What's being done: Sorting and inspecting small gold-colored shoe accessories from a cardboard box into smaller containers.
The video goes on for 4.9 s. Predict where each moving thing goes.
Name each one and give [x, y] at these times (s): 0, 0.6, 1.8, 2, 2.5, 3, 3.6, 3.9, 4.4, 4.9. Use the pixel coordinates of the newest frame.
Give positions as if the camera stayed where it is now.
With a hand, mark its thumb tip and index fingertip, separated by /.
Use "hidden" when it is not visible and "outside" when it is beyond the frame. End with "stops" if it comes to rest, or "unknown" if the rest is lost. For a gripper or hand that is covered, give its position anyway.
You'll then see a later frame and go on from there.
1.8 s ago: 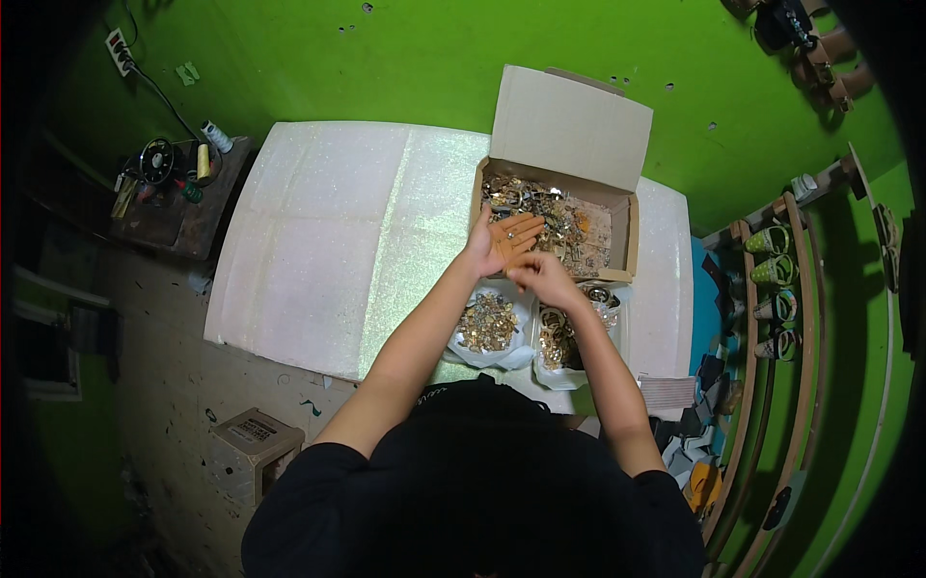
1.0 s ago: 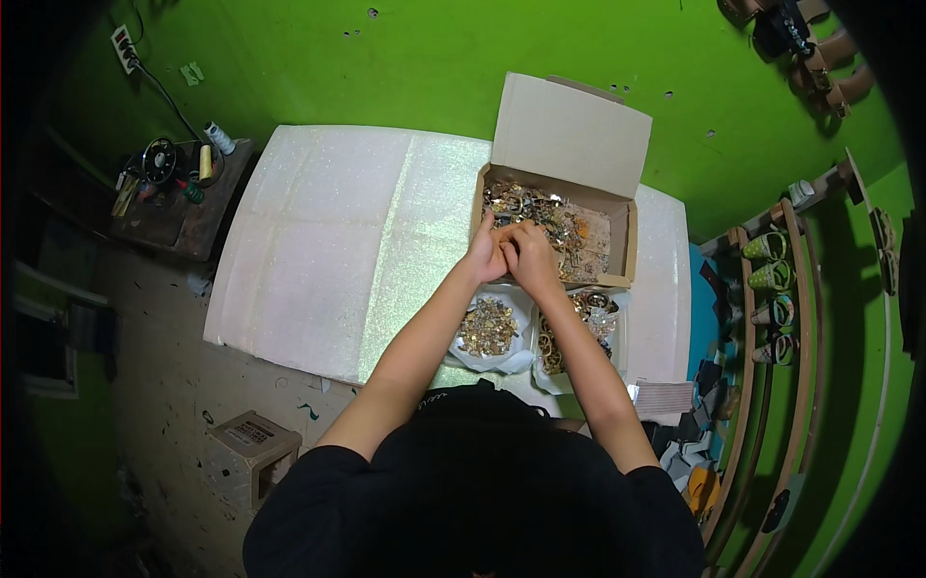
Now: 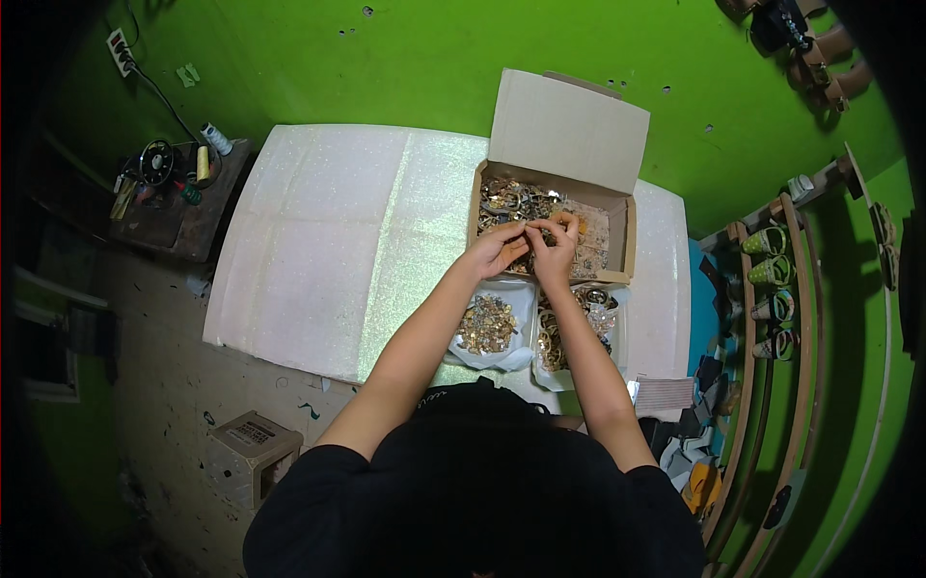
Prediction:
small gold metal studs: [525, 225] [530, 226] [526, 226] [526, 226] [528, 226] [511, 239] stops
left hand: [519, 223]/[526, 224] [523, 225]/[530, 225] [521, 222]/[528, 224] [519, 223]/[528, 227] [518, 223]/[528, 227] [496, 205]/[533, 219] stops
right hand: [531, 229]/[535, 224] [536, 232]/[540, 225] [533, 232]/[540, 226] [533, 230]/[539, 225] [535, 231]/[538, 226] [522, 273]/[520, 265] [518, 256]/[522, 249] [520, 253]/[526, 248] [523, 259]/[523, 251] [517, 247]/[519, 239]

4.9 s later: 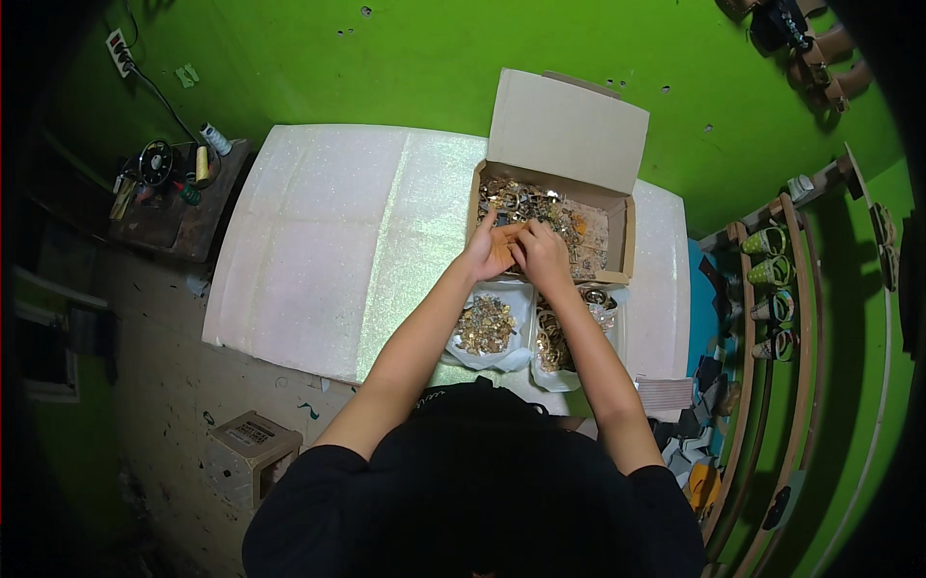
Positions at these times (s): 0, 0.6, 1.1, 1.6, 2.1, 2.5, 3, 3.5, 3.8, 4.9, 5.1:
left hand: [491, 205]/[535, 226] [490, 203]/[534, 223] [491, 204]/[533, 222] [491, 205]/[533, 222] [489, 206]/[533, 226] [492, 206]/[533, 224] [513, 225]/[515, 204] [513, 240]/[538, 228] [517, 221]/[522, 212] [528, 218]/[524, 217] [526, 216]/[522, 215]
right hand: [517, 248]/[519, 239] [522, 255]/[524, 255] [514, 291]/[515, 285] [517, 256]/[524, 251] [518, 238]/[521, 232] [515, 236]/[522, 232] [506, 329]/[511, 325] [548, 265]/[549, 262] [536, 250]/[564, 221] [575, 235]/[582, 237] [569, 237]/[578, 243]

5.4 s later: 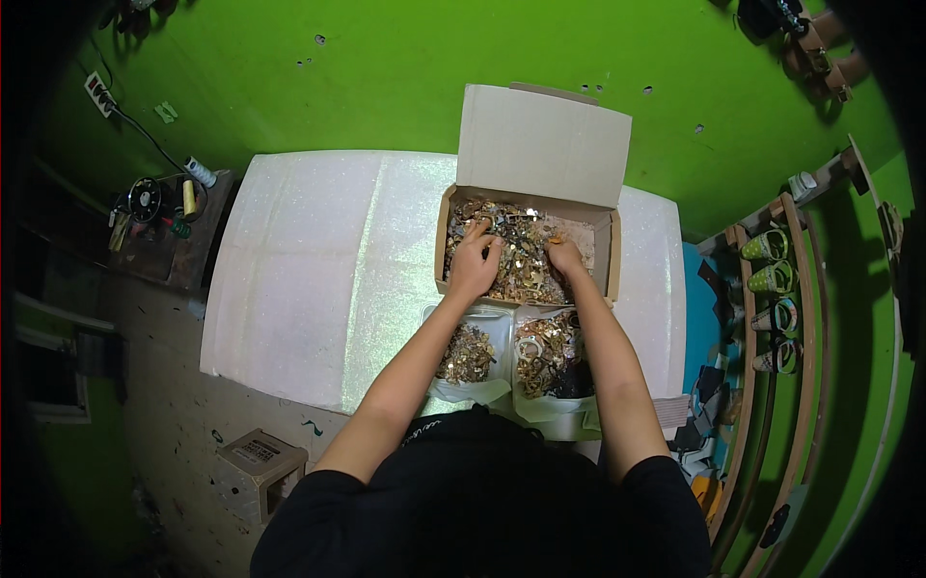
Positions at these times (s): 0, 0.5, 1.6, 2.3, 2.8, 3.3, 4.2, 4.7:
handful of gold shoe accessories: [548, 249] [534, 252] [545, 234] [489, 253] [484, 251] [479, 250] [487, 255] [487, 253]
left hand: [498, 241]/[497, 240] [495, 241]/[493, 241] [499, 236]/[502, 243] [479, 231]/[501, 233] [476, 231]/[495, 231] [469, 229]/[489, 226] [481, 233]/[499, 234] [476, 234]/[494, 235]
right hand: [542, 244]/[553, 247] [521, 242]/[537, 249] [537, 223]/[535, 224] [494, 240]/[496, 244] [544, 241]/[551, 245] [530, 234]/[538, 239] [509, 229]/[505, 229] [506, 237]/[500, 230]

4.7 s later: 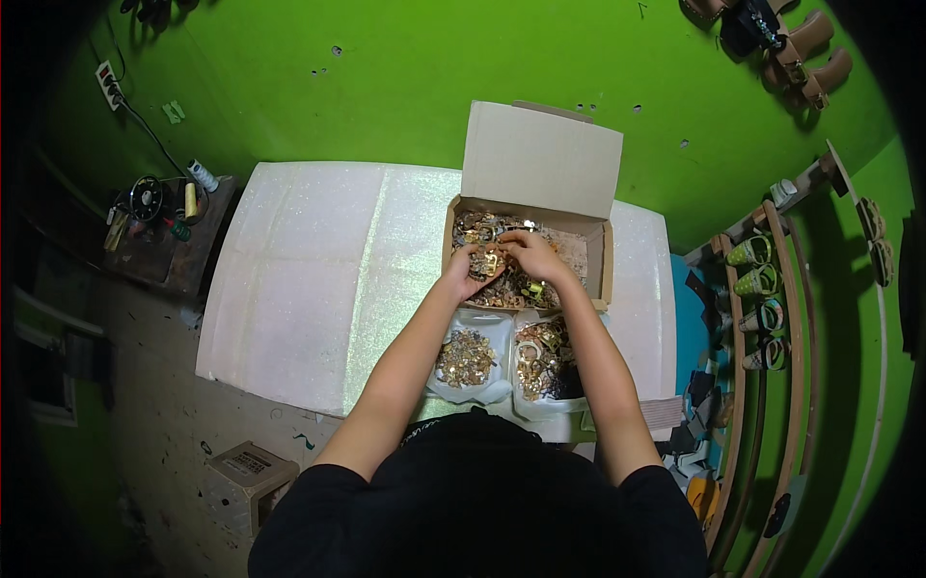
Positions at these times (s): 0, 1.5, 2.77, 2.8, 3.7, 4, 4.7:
gold chain shoe ornament: hidden [491, 255] [512, 263] [511, 263] [515, 264] stops
right hand: [506, 247]/[500, 240] [492, 258]/[502, 256] [506, 269]/[512, 261] [507, 268]/[514, 261] [518, 260]/[516, 257] [520, 259]/[515, 259] [509, 270]/[510, 264]

